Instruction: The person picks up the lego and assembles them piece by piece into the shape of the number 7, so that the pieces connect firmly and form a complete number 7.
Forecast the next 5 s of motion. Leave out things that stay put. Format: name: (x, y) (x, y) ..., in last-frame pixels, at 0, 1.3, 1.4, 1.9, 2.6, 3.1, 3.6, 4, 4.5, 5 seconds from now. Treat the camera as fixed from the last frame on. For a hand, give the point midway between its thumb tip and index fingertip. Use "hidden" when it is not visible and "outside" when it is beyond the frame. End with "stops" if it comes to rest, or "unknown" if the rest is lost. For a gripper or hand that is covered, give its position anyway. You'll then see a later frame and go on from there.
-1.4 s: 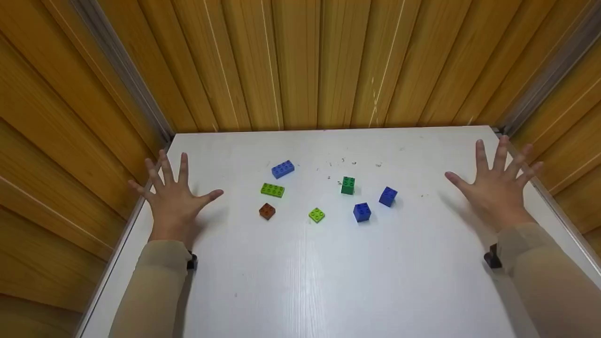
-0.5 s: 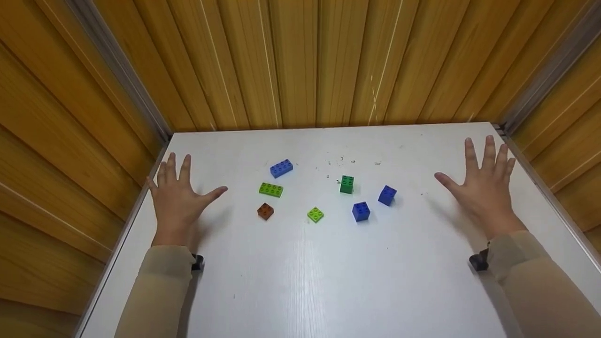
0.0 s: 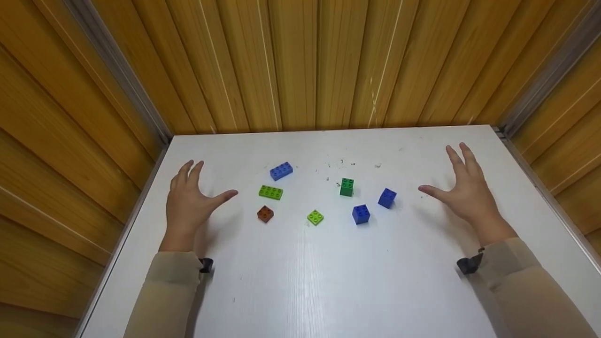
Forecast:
left hand: (223, 179) (282, 180) (289, 182) (320, 189) (355, 190) (361, 202) (367, 211) (367, 213) (370, 217) (371, 221)
right hand: (439, 168) (428, 163) (428, 162) (419, 168) (414, 172) (410, 177) (404, 182) (399, 191) (395, 197) (392, 201)

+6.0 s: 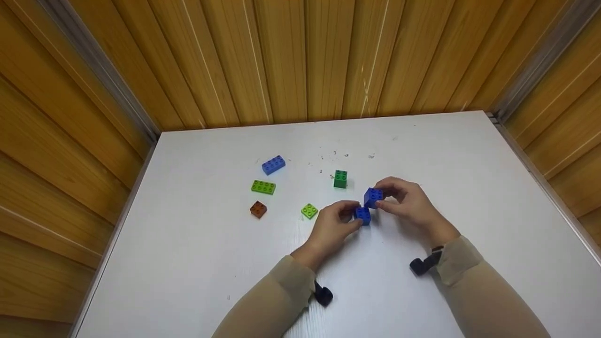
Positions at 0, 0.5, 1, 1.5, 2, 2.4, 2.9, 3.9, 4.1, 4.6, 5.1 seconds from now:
dark blue square brick: (373, 198) (367, 206) (365, 209) stops
right hand: (380, 200) (374, 208) (372, 211) (372, 212) (372, 213) (372, 212) (372, 212) (371, 213) (371, 212) (372, 176) (351, 172)

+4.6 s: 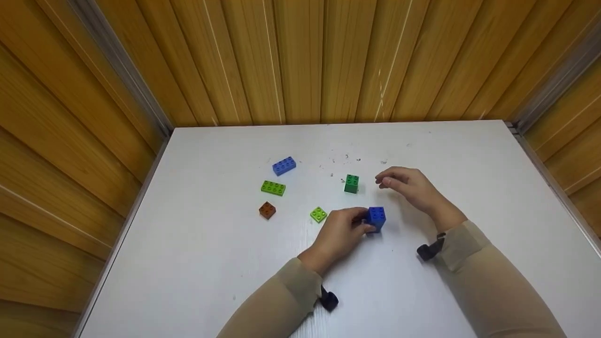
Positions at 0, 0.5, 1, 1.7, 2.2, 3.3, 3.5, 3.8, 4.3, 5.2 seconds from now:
dark green square brick: (351, 184) (351, 184) (352, 183) (366, 176) (377, 177) (389, 207) (386, 210) stops
right hand: (384, 183) (363, 178) (355, 186) (370, 177) (380, 179) (394, 213) (390, 214) (387, 216) (387, 217) (387, 221)

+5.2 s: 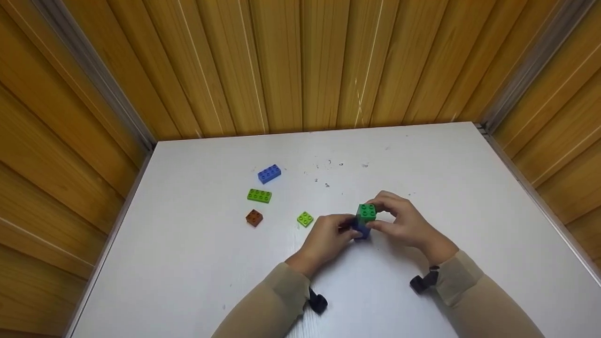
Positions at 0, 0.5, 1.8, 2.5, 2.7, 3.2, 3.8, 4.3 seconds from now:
long lime green plate: (259, 195) (259, 195) (259, 195) (259, 195) (259, 195) (260, 195) (257, 192) (261, 179)
left hand: (365, 229) (365, 229) (285, 181) (258, 186) (259, 187) (261, 193) (260, 195) (265, 183)

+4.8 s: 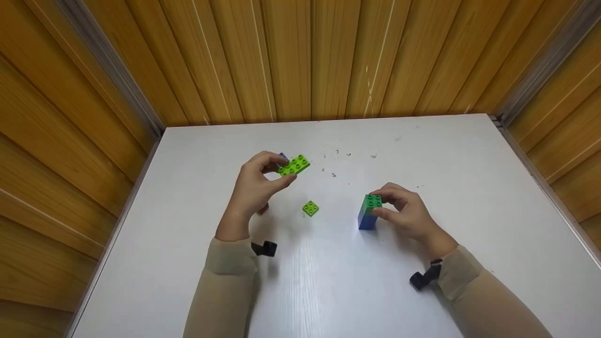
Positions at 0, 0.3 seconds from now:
long lime green plate: (294, 166) (314, 177)
left hand: (297, 173) (318, 184)

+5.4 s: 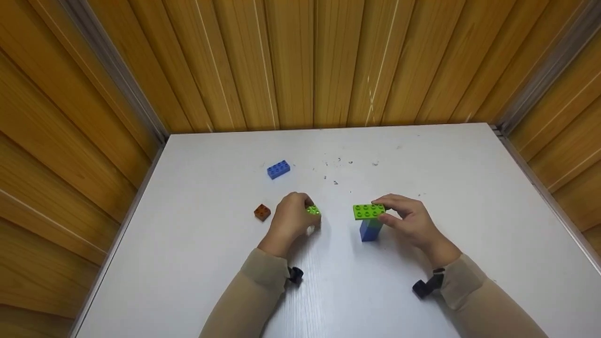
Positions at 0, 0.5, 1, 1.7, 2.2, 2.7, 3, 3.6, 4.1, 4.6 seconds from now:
small square lime green plate: (313, 211) (317, 203) (331, 206) (343, 214) (346, 213) (346, 212) (347, 212) (347, 213) (344, 213) (331, 216)
left hand: (320, 217) (328, 210) (344, 212) (356, 221) (360, 220) (362, 218) (364, 218) (366, 218) (364, 220) (350, 223)

